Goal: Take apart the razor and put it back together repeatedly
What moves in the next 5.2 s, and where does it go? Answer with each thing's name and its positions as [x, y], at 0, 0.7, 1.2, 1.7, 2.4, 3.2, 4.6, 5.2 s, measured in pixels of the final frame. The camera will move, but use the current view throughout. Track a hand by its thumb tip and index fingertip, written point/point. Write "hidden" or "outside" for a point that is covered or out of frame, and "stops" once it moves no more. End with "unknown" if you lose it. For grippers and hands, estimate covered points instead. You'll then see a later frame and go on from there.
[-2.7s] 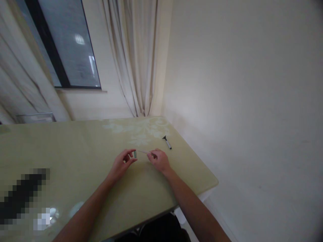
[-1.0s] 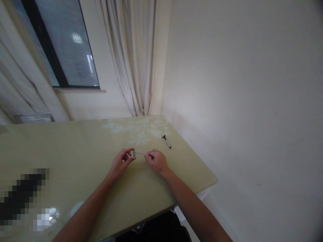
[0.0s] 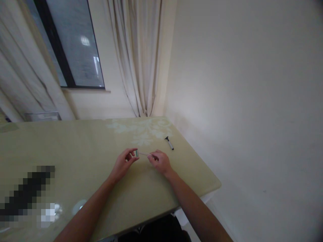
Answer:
green and black razor cartridge: [137, 153] [137, 153] [137, 153] [137, 154] [138, 154] [138, 154] [156, 147] [160, 144]
white toothbrush with dark bristles: [148, 155] [147, 157] [148, 157] [149, 154] [147, 156] [149, 155] [178, 136] [177, 138]
left hand: [138, 156]/[137, 150] [138, 156]/[137, 150] [138, 157]/[137, 150] [138, 157]/[138, 151] [139, 157]/[138, 151] [139, 157]/[139, 151] [155, 150]/[155, 145] [160, 147]/[158, 142]
right hand: [147, 157]/[148, 160] [148, 157]/[149, 160] [147, 157]/[148, 160] [148, 156]/[149, 160] [148, 156]/[149, 159] [148, 156]/[150, 160] [176, 139]/[173, 141] [176, 143]/[175, 144]

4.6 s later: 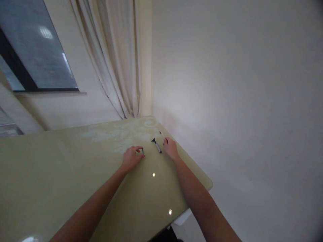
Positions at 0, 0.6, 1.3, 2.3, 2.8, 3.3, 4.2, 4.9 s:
green and black razor cartridge: [143, 152] [148, 147] [148, 148] [148, 147] [148, 147] [148, 147] [97, 169] [90, 169]
white toothbrush with dark bristles: [164, 137] [164, 139] [163, 141] [160, 145] stops
silver and black razor handle: [157, 147] [157, 147] [157, 147] [157, 147] [157, 147] [157, 145] [156, 144] [110, 160]
green and black razor cartridge: [153, 140] [153, 140] [153, 140] [153, 140] [153, 140] [154, 140] [151, 139] [106, 154]
left hand: [143, 155]/[143, 149] [149, 150]/[146, 145] [149, 150]/[147, 144] [124, 162]/[130, 168] [133, 168]/[129, 180] [146, 152]/[145, 146] [99, 170]/[98, 166] [92, 169]/[93, 166]
right hand: [164, 139]/[162, 142] [166, 144]/[164, 145] [164, 141]/[163, 140] [112, 164]/[119, 169] [122, 165]/[130, 168] [159, 138]/[158, 141] [157, 145]/[156, 144] [110, 163]/[110, 159]

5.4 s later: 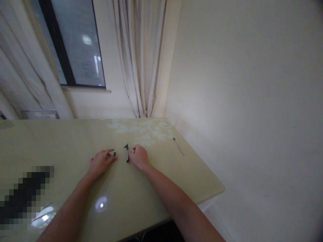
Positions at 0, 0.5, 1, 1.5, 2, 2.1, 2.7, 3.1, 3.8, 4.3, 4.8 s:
white toothbrush with dark bristles: [179, 146] [177, 144] [141, 145] [136, 146] [139, 149] stops
silver and black razor handle: [128, 155] [127, 155] [125, 155] [124, 156] [124, 156] [124, 156] [124, 151] [148, 152] [147, 162] [147, 162] [147, 157]
green and black razor cartridge: [126, 146] [126, 146] [123, 147] [123, 146] [123, 146] [123, 146] [123, 143] [147, 139] [138, 159] [139, 160] [135, 153]
left hand: [115, 154]/[114, 150] [134, 158]/[126, 165] [128, 159]/[124, 166] [127, 161]/[123, 168] [116, 153]/[112, 160] [116, 153]/[112, 159] [125, 155]/[123, 162] [136, 155]/[136, 160] [139, 164]/[141, 155] [139, 166]/[141, 157] [137, 158]/[137, 150]
right hand: [131, 150]/[134, 150] [178, 146]/[179, 145] [142, 151]/[140, 147] [136, 154]/[134, 149] [141, 155]/[145, 147] [146, 153]/[148, 150] [145, 149]/[145, 150] [147, 147]/[143, 152] [143, 159]/[143, 168] [143, 160]/[146, 168] [147, 152]/[144, 162]

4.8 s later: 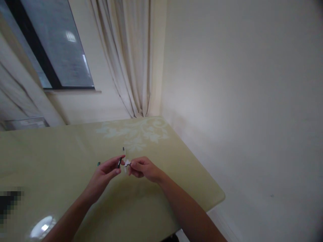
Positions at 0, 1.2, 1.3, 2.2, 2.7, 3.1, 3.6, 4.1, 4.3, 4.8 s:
green and black razor cartridge: [99, 163] [99, 163] [102, 164] [128, 166] [131, 164] [129, 163] [125, 162] [126, 163] stops
silver and black razor handle: [134, 167] [159, 149] [154, 149] [141, 161] [142, 162] [140, 168] [137, 165] stops
green and black razor cartridge: [120, 163] hidden hidden [154, 149] stops
left hand: [124, 168]/[125, 157] [134, 159]/[135, 159] [113, 159]/[113, 160] [131, 170]/[129, 160] [128, 164]/[132, 162] [132, 169]/[136, 171] [125, 167]/[129, 157] [127, 169]/[130, 157] stops
right hand: [133, 161]/[131, 173] [159, 139]/[154, 146] [155, 141]/[150, 149] [132, 164]/[131, 165] [130, 170]/[134, 167] [131, 173]/[133, 169] [132, 165]/[130, 170] [131, 165]/[132, 173] stops

